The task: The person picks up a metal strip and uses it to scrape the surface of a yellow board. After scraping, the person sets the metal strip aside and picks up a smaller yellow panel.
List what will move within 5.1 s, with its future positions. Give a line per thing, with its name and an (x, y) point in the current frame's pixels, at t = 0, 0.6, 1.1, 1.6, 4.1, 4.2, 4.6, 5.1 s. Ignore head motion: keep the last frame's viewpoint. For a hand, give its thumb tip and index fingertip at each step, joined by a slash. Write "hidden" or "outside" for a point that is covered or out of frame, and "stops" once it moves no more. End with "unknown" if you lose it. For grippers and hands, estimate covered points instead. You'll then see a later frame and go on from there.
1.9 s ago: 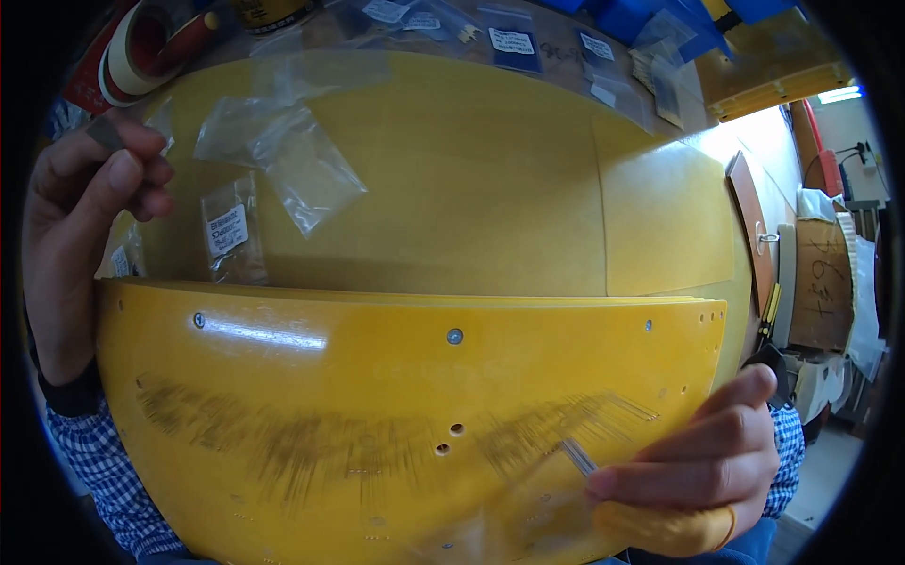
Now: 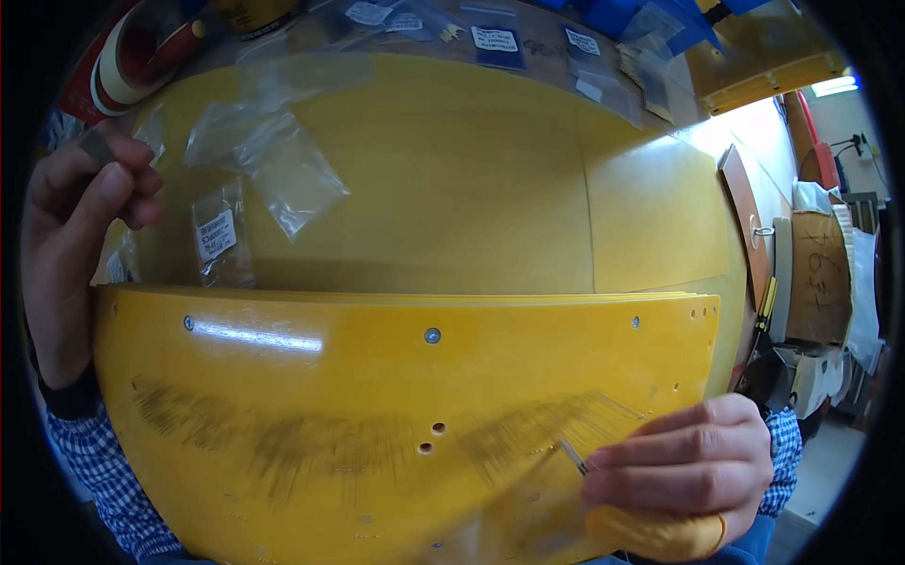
shiny bundle of thin metal pins: (574, 458) (581, 437) (573, 444) (579, 470) (588, 433) (594, 429) (585, 449) (594, 444)
right hand: (622, 546)/(611, 517) (613, 518)/(600, 505) (602, 532)/(590, 515) (616, 537)/(607, 516) (630, 513)/(613, 502) (619, 511)/(602, 500) (627, 535)/(625, 514) (619, 517)/(605, 509)

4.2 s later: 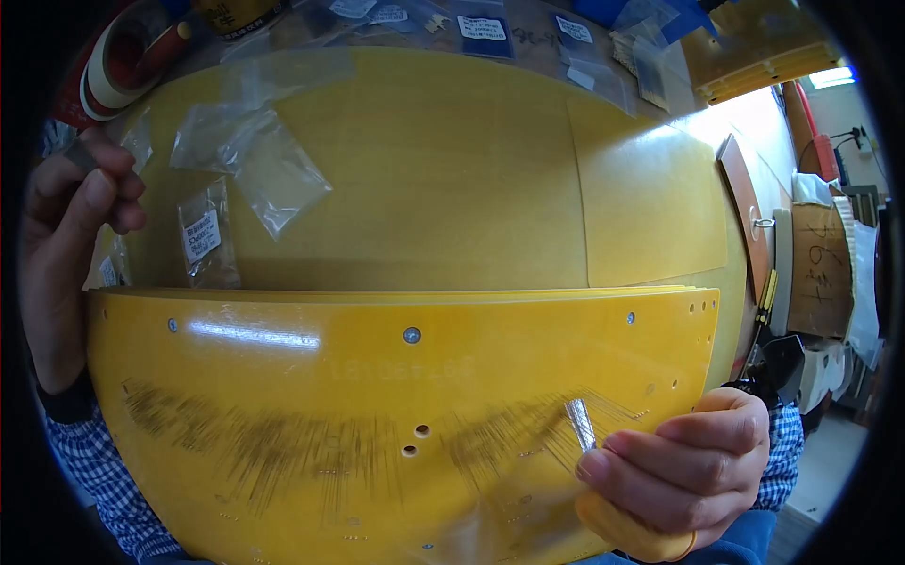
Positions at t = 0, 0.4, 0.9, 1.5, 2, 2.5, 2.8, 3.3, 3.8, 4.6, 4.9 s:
shiny bundle of thin metal pins: (583, 425) (573, 446) (583, 441) (578, 443) (579, 412) (594, 431) (594, 409) (597, 447) (592, 405) (588, 416) (601, 465)
small flat dark gray metal piece: (81, 157) (98, 153) (80, 151) (92, 155) (90, 163) (92, 158) (78, 160) (55, 167) (91, 154) (86, 156) (94, 139)
right hand: (609, 509)/(592, 498) (617, 534)/(614, 514) (610, 516)/(594, 507) (616, 486)/(606, 501) (612, 468)/(587, 484) (626, 474)/(610, 488) (609, 495)/(596, 486) (619, 529)/(612, 509) (610, 476)/(597, 482) (611, 514)/(604, 502) (629, 541)/(615, 517)

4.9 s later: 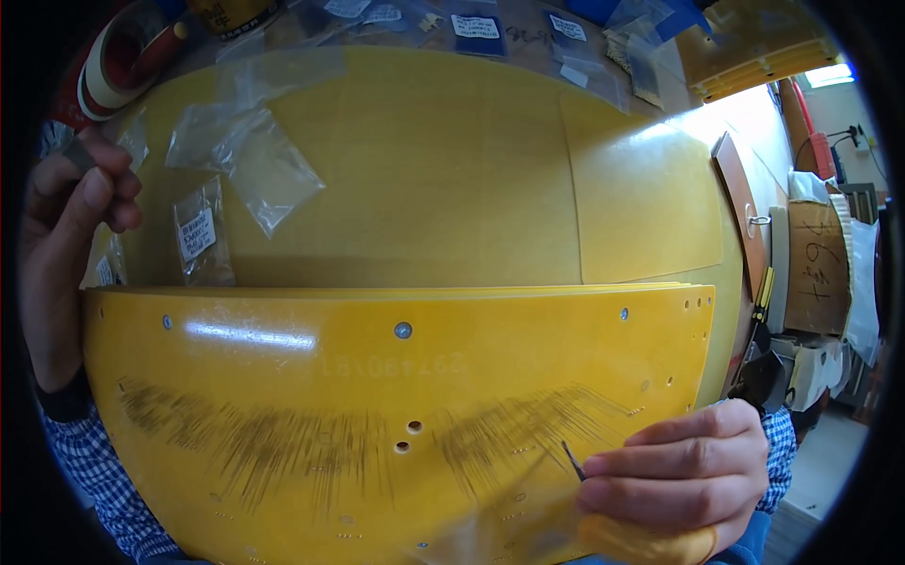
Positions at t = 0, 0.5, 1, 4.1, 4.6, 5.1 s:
shiny bundle of thin metal pins: (573, 460) (555, 432) (542, 450) (519, 449) (554, 473) (526, 451)
small flat dark gray metal piece: (79, 157) (73, 168) (78, 165) hidden (85, 140) (74, 166)
right hand: (606, 535)/(590, 511) (577, 501)/(556, 492) (589, 523)/(571, 510) (560, 525)/(542, 510) (578, 538)/(565, 522) (566, 538)/(554, 518)

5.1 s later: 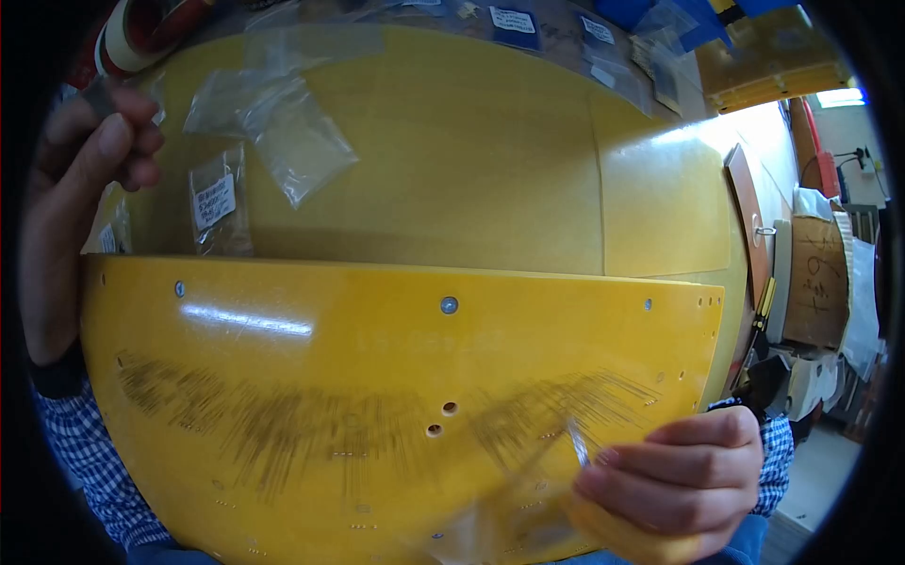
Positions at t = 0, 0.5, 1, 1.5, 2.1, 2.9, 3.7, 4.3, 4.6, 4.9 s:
shiny bundle of thin metal pins: (580, 446) (549, 420) (578, 498) (638, 398) (644, 390) (644, 391) (640, 384) (631, 378) (640, 389) (638, 393)
small flat dark gray metal piece: (99, 100) (105, 104) (94, 93) (94, 123) (92, 116) (104, 116) (101, 109) (101, 112) (101, 112) (103, 105)
left hand: (124, 122)/(149, 111) (124, 123)/(152, 110) (123, 114)/(145, 112) (115, 142)/(132, 138) (114, 139)/(134, 133) (126, 136)/(144, 133) (126, 125)/(144, 119) stops
right hand: (610, 539)/(605, 518) (578, 510)/(575, 492) outside/(611, 543) (665, 449)/(651, 459) (673, 442)/(652, 457) (660, 439)/(654, 457) (663, 440)/(650, 449) (669, 445)/(653, 457) (664, 446)/(651, 460) (660, 445)/(646, 464)

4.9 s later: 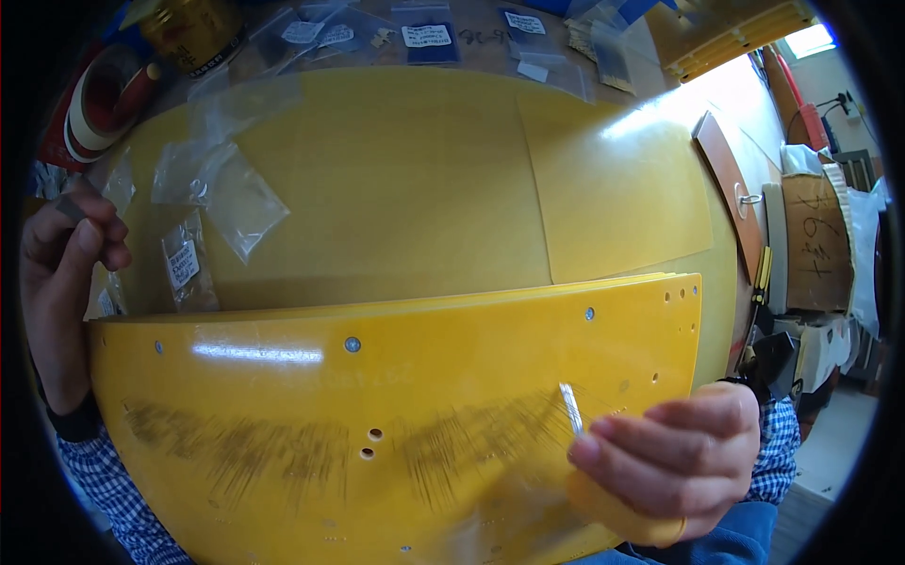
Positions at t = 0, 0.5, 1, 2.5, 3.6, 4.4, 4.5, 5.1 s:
shiny bundle of thin metal pins: (571, 408) (568, 428) (578, 423) (588, 423) (590, 410) (593, 415) (585, 431) (586, 430)
right hand: (602, 461)/(586, 481) (608, 469)/(587, 486) (614, 472)/(599, 489) (626, 480)/(615, 484) (621, 460)/(613, 474) (629, 478)/(615, 480) (628, 472)/(615, 475) (619, 473)/(603, 492)

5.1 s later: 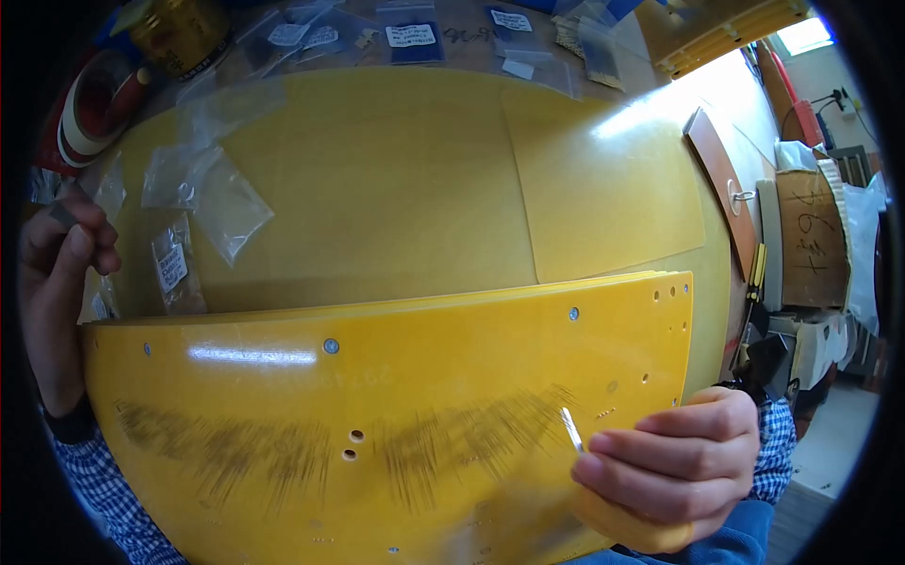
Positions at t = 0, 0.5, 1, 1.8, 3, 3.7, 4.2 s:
shiny bundle of thin metal pins: (571, 429) (567, 393) (568, 422) (570, 410) (573, 448) (570, 406) (574, 424)
right hand: (606, 472)/(590, 492) (602, 448)/(585, 462) (613, 470)/(591, 482) (605, 459)/(587, 477) (610, 472)/(596, 487) (604, 452)/(587, 466) (616, 466)/(597, 481)

